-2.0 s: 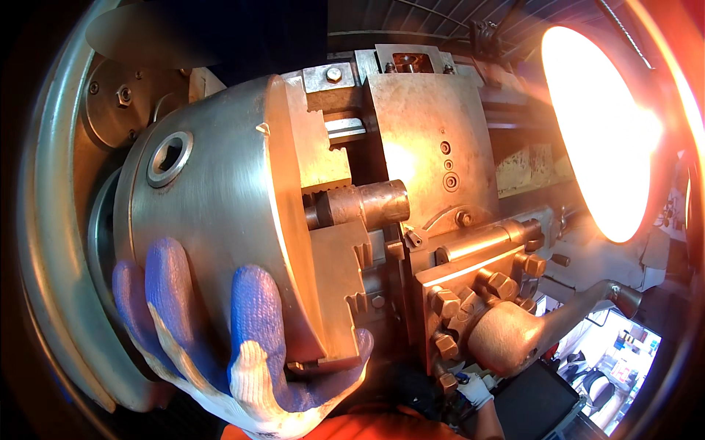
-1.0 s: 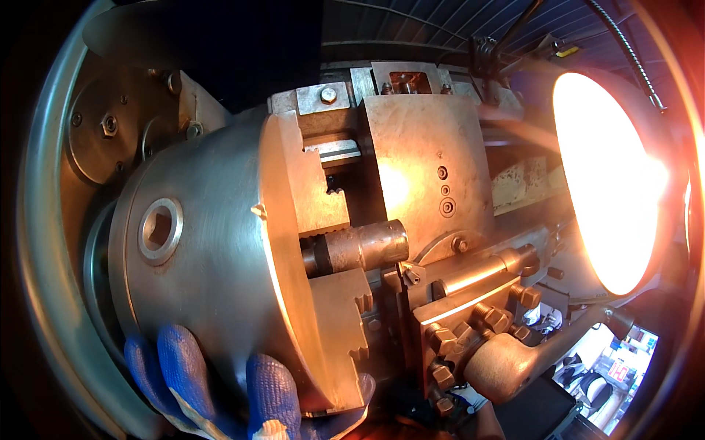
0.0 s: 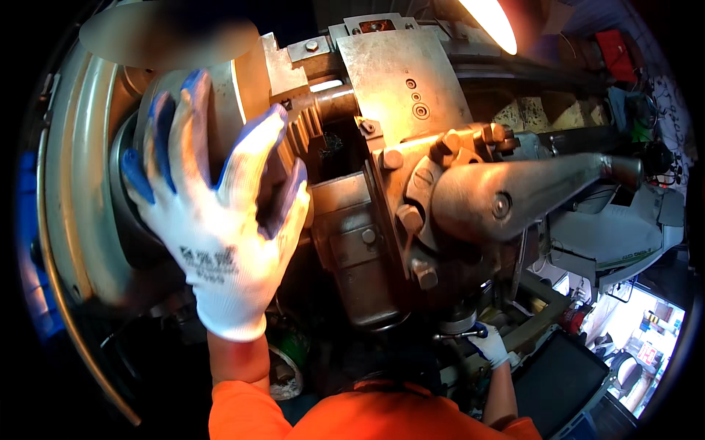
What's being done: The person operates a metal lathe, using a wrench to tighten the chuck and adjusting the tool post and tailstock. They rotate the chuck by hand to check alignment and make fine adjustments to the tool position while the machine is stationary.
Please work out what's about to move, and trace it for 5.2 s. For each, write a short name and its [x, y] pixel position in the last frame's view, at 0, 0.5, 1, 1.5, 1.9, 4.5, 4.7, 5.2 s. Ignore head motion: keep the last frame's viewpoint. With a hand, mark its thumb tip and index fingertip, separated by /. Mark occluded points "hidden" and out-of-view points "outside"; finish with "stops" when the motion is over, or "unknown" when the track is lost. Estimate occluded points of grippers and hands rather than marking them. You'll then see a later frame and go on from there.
steel three-jaw lathe chuck: [218, 121] [221, 145] [247, 139] [238, 137] [239, 129] hidden hidden [235, 130]
left hand: [275, 174]/[279, 115] [317, 227]/[320, 193] [253, 158]/[270, 93] [299, 178]/[320, 149] [318, 218]/[337, 191] unknown

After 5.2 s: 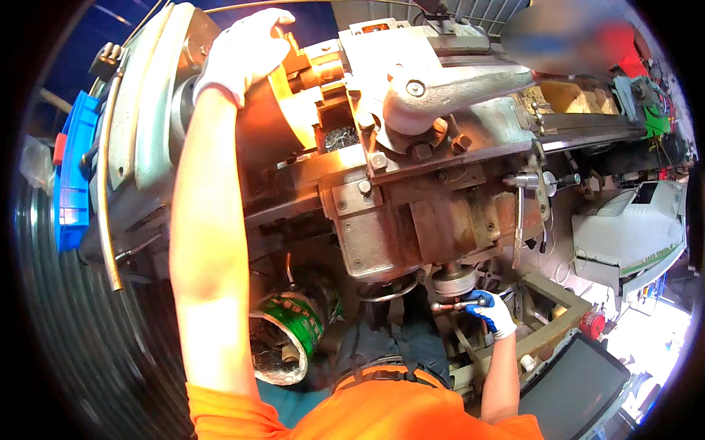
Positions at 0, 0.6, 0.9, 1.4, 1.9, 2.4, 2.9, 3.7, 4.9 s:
steel three-jaw lathe chuck: [264, 104] [258, 94] [258, 97] [261, 100] [274, 103] [253, 94] [250, 96] [264, 94] [257, 96]
left hand: [273, 43]/[284, 19] [326, 168]/[331, 147] [335, 195]/[341, 172] [272, 19]/outside [286, 30]/[294, 14] [322, 164]/[331, 134] [323, 165]/[329, 135] [313, 151]/[321, 118] [366, 309]/[362, 305]

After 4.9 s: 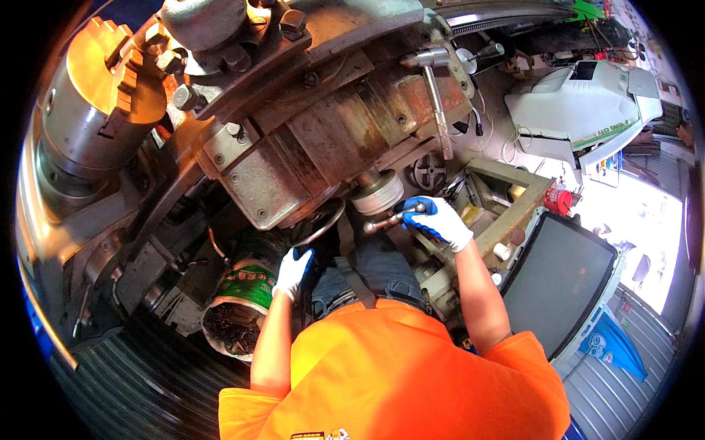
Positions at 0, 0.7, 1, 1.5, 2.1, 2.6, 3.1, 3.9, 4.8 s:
left hand: [309, 252]/[304, 248] [308, 250]/[306, 248] [309, 250]/[305, 247] [309, 249]/[306, 245] [312, 250]/[306, 245] [315, 249]/[310, 247] [316, 243]/[315, 242] [322, 247]/[324, 246] [352, 231]/[343, 233]

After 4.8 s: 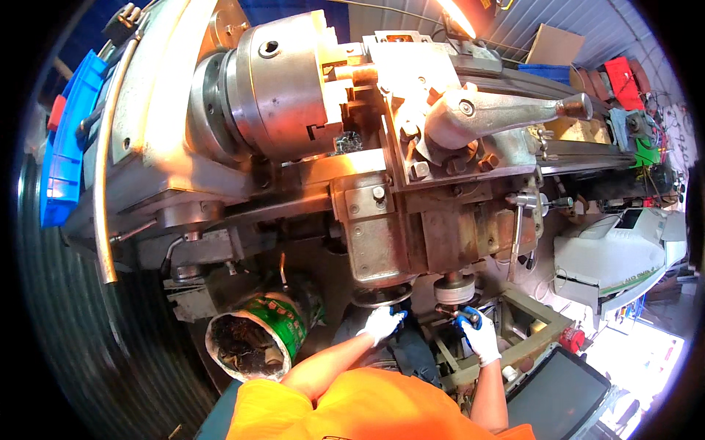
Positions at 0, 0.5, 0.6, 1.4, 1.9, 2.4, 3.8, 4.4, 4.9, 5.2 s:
metal carriage handwheel: [381, 295] [381, 296] [382, 296] [377, 295] [397, 292] stops
left hand: [405, 313]/[393, 312] [415, 304]/[403, 302] [415, 303]/[403, 298] [379, 319]/[365, 317] [434, 324]/[435, 305] [440, 320]/[434, 311] [439, 321]/[432, 315] stops

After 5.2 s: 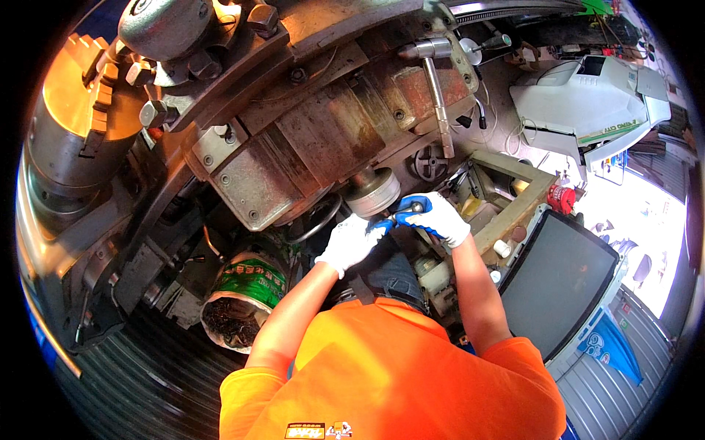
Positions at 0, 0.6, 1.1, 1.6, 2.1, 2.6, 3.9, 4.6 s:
left hand: [384, 231]/[372, 226] [386, 230]/[369, 231] [387, 229]/[368, 232] [385, 229]/[374, 223] [386, 231]/[379, 219] [385, 230]/[380, 215] [388, 229]/[380, 213] [329, 244]/[321, 239]
right hand: [405, 222]/[401, 212] [405, 222]/[400, 211] [405, 223]/[398, 209] [404, 222]/[399, 208] [403, 221]/[399, 207] [402, 221]/[399, 209] [402, 220]/[399, 211] [423, 215]/[422, 198]

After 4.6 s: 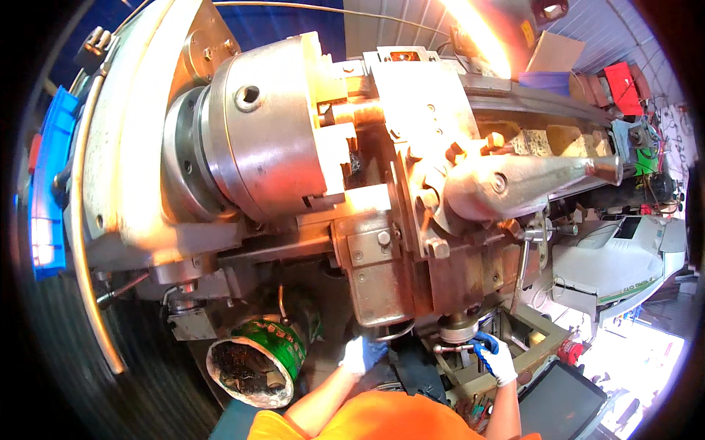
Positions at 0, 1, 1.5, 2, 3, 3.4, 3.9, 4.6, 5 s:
ball-ended crank handle with graduated dial: [459, 346] [472, 355] [469, 361] [469, 362] [471, 363] [470, 359] [470, 359] [467, 359] [460, 354]
left hand: [385, 348]/[377, 342] [344, 328]/[352, 326] [362, 336]/[371, 331] [356, 334]/[364, 329] [368, 345]/[379, 342] [360, 341]/[366, 339] [349, 329]/[355, 328] [383, 346]/[393, 343] [370, 340]/[374, 335]
right hand: [476, 348]/[476, 336] [472, 357]/[474, 347] [472, 362]/[474, 356] [475, 365]/[477, 356] [471, 364]/[477, 357] [469, 358]/[472, 354] [469, 357]/[471, 352] [470, 354]/[471, 344] [470, 349]/[473, 339]

